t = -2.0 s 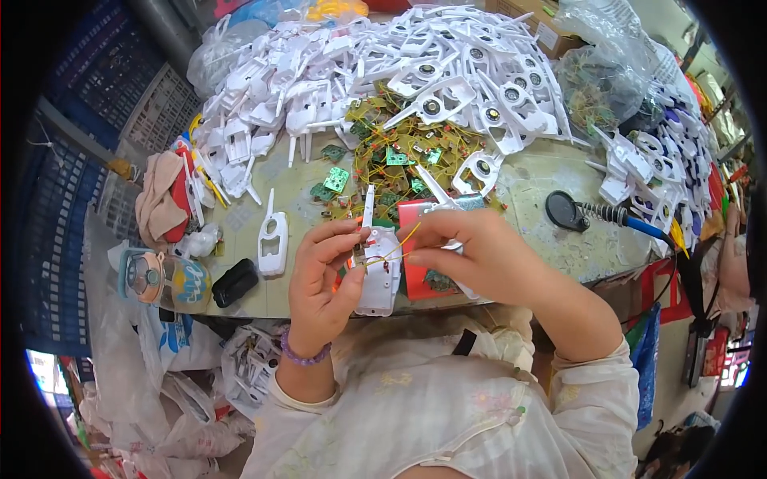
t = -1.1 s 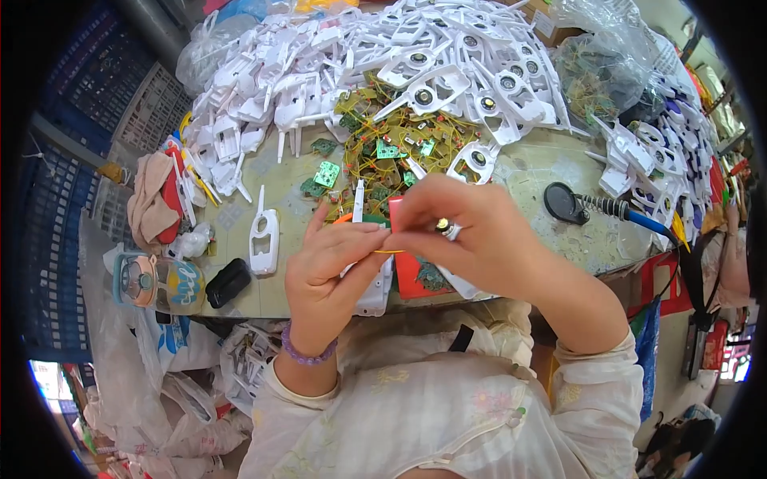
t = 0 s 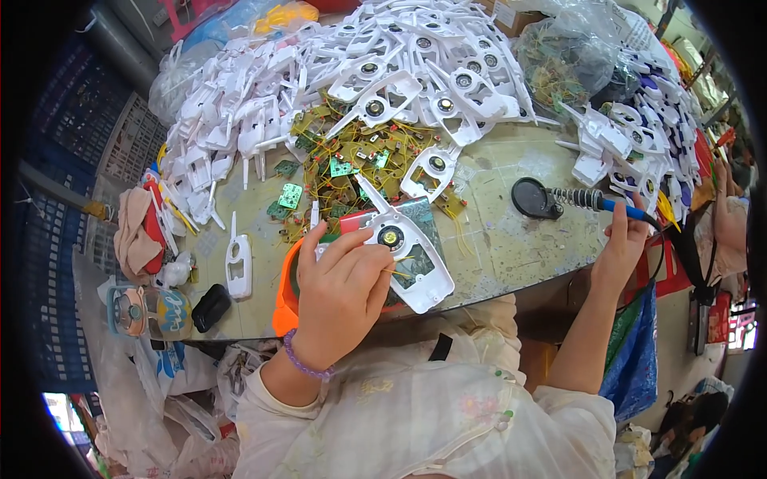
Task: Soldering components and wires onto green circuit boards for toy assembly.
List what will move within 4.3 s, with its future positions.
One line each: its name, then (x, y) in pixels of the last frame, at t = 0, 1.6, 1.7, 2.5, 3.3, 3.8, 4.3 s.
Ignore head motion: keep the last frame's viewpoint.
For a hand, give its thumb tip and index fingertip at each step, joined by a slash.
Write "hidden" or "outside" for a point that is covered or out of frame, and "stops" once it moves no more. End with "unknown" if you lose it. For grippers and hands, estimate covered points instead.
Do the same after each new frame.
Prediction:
blue-handled soldering iron: (611, 206) (442, 286) (444, 285) (446, 287) (455, 296) (474, 304) (513, 287)
right hand: (622, 204)/(629, 197) (512, 323)/(528, 298) (511, 323)/(527, 298) (498, 324)/(513, 303) (491, 330)/(505, 312) (509, 347)/(523, 319) (553, 324)/(562, 299)

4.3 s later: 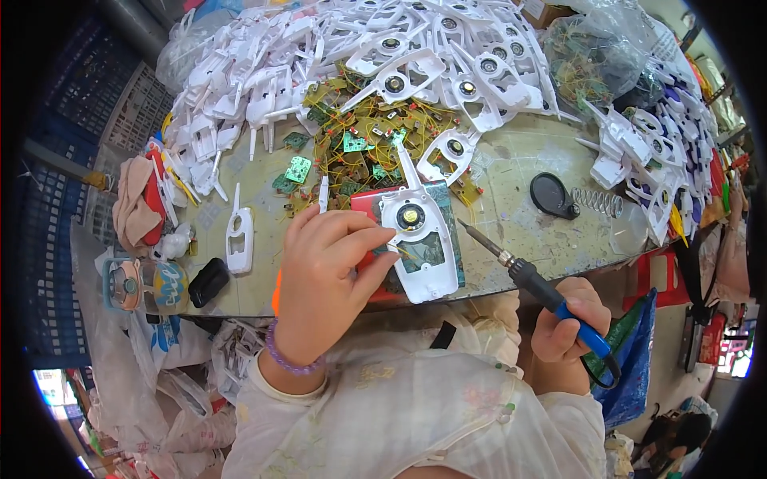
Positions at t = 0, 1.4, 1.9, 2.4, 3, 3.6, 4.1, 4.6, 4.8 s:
blue-handled soldering iron: (545, 292) (513, 292) (505, 294) (496, 295) (478, 323) (551, 304) (568, 275) (548, 282) (567, 270)
green circuit board with yellow wires: hidden hidden hidden hidden hidden (348, 233) (343, 235) (382, 257) (383, 257)
left hand: (383, 253)/(383, 241) (395, 246)/(396, 243) (393, 247)/(394, 244) (396, 244)/(397, 243) (397, 245)/(395, 244) (361, 235)/(354, 219) (334, 263)/(323, 237) (363, 287)/(368, 268) (363, 287)/(369, 268)
right hand: (565, 327)/(575, 302) (520, 326)/(537, 304) (515, 326)/(530, 306) (493, 327)/(512, 308) (472, 346)/(485, 344) (574, 349)/(590, 322) (611, 304)/(608, 281) (598, 306)/(597, 282) (619, 305)/(615, 281)

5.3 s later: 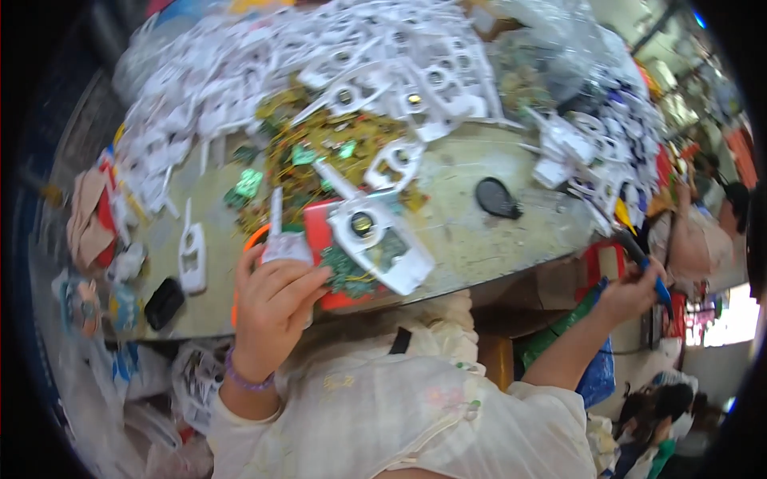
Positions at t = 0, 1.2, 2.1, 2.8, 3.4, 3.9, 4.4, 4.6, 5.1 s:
blue-handled soldering iron: (638, 256) (571, 210) stops
white toy front shell with speaker: (378, 239) (365, 237) (295, 271) (173, 361) hidden hidden hidden hidden hidden
white toy back shell: (286, 249) (286, 249) (280, 293) (174, 371) hidden hidden hidden hidden hidden
green circuit board with yellow wires: (339, 266) (304, 241) hidden hidden hidden hidden hidden hidden hidden
white toy back shell: hidden hidden hidden hidden hidden (215, 116) (217, 123) (205, 158) (280, 266)
left hand: (317, 292)/(326, 274) (303, 259)/(291, 239) (287, 205)/(294, 215) (155, 313)/(168, 309) (197, 406)/(193, 410) (187, 209)/(179, 195) (214, 150)/(223, 154) (201, 182)/(212, 186) (237, 238)/(245, 217)
right hand: (659, 265)/(651, 260) (392, 262)/(387, 240) (304, 338)/(276, 306) (355, 390)/(347, 382) (409, 335)/(404, 329) (458, 258)/(459, 250) (452, 259)/(452, 250) stops

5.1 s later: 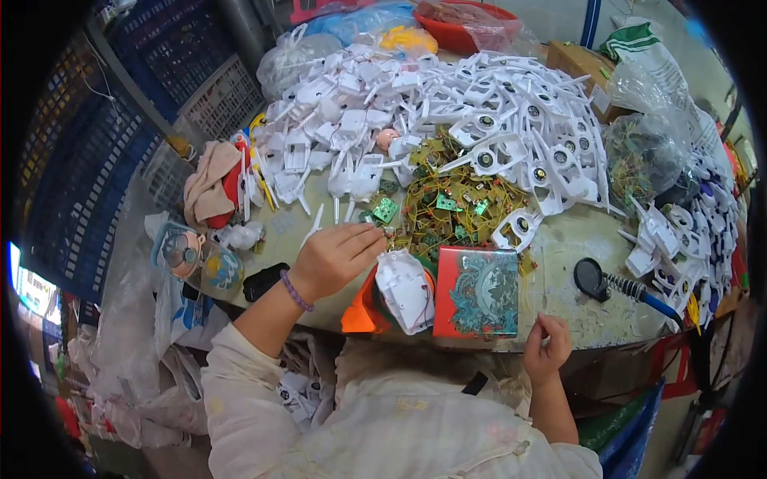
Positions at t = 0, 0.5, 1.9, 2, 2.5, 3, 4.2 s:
white toy front shell with speaker: (494, 156) (494, 156) (534, 316) (532, 317) (535, 317) hidden (544, 321)
green circuit board with yellow wires: hidden hidden hidden hidden (475, 193) (494, 201) (474, 287)
left hand: (368, 255)/(381, 240) (389, 197)/(397, 185) (452, 177)/(457, 173) (451, 185)/(459, 183) (458, 185)/(463, 181) (471, 200)/(477, 191) (399, 327)/(413, 323)
right hand: (537, 323)/(539, 316) (531, 324)/(534, 316) (554, 326)/(556, 305) (551, 323)/(556, 302) (548, 324)/(556, 306) (517, 302)/(519, 282) (491, 298)/(484, 273)

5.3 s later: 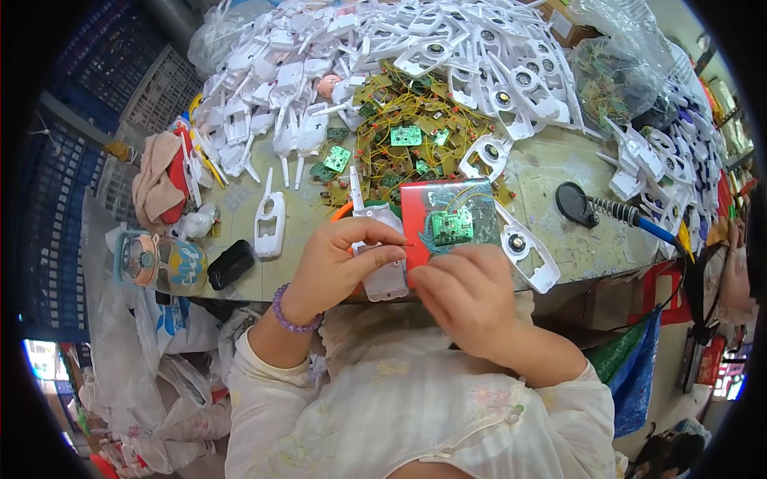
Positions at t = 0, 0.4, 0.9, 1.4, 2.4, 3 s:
blue-handled soldering iron: (639, 220) (639, 220) (639, 220) (639, 220) (641, 218) (571, 313)
white toy back shell: (381, 249) (374, 227) stops
left hand: (396, 253)/(398, 244) (413, 258)/(409, 249) (426, 256)/(424, 248) (415, 265)/(421, 257) unknown
right hand: (426, 292)/(419, 276) (447, 269)/(452, 257) (506, 266)/(515, 248) (454, 246)/(449, 221) (657, 214)/(654, 211) (602, 359)/(609, 330)

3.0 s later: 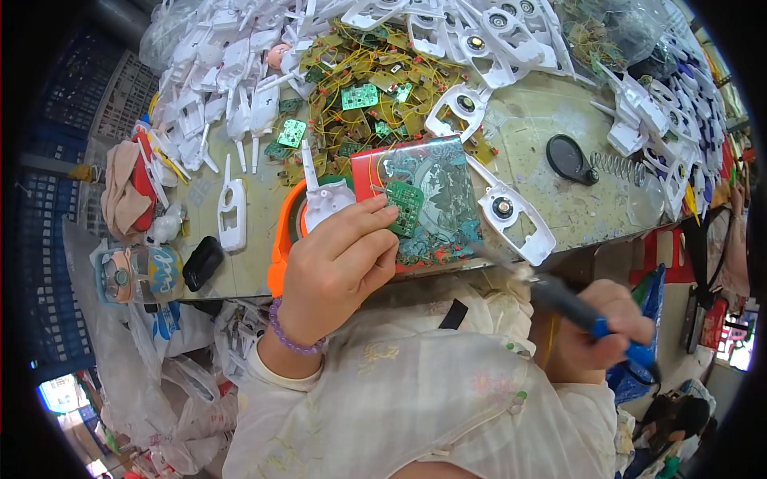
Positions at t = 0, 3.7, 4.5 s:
blue-handled soldering iron: (570, 307) (506, 325) (547, 307)
right hand: (605, 361)/(615, 322) (507, 384)/(532, 352) (570, 370)/(584, 332)

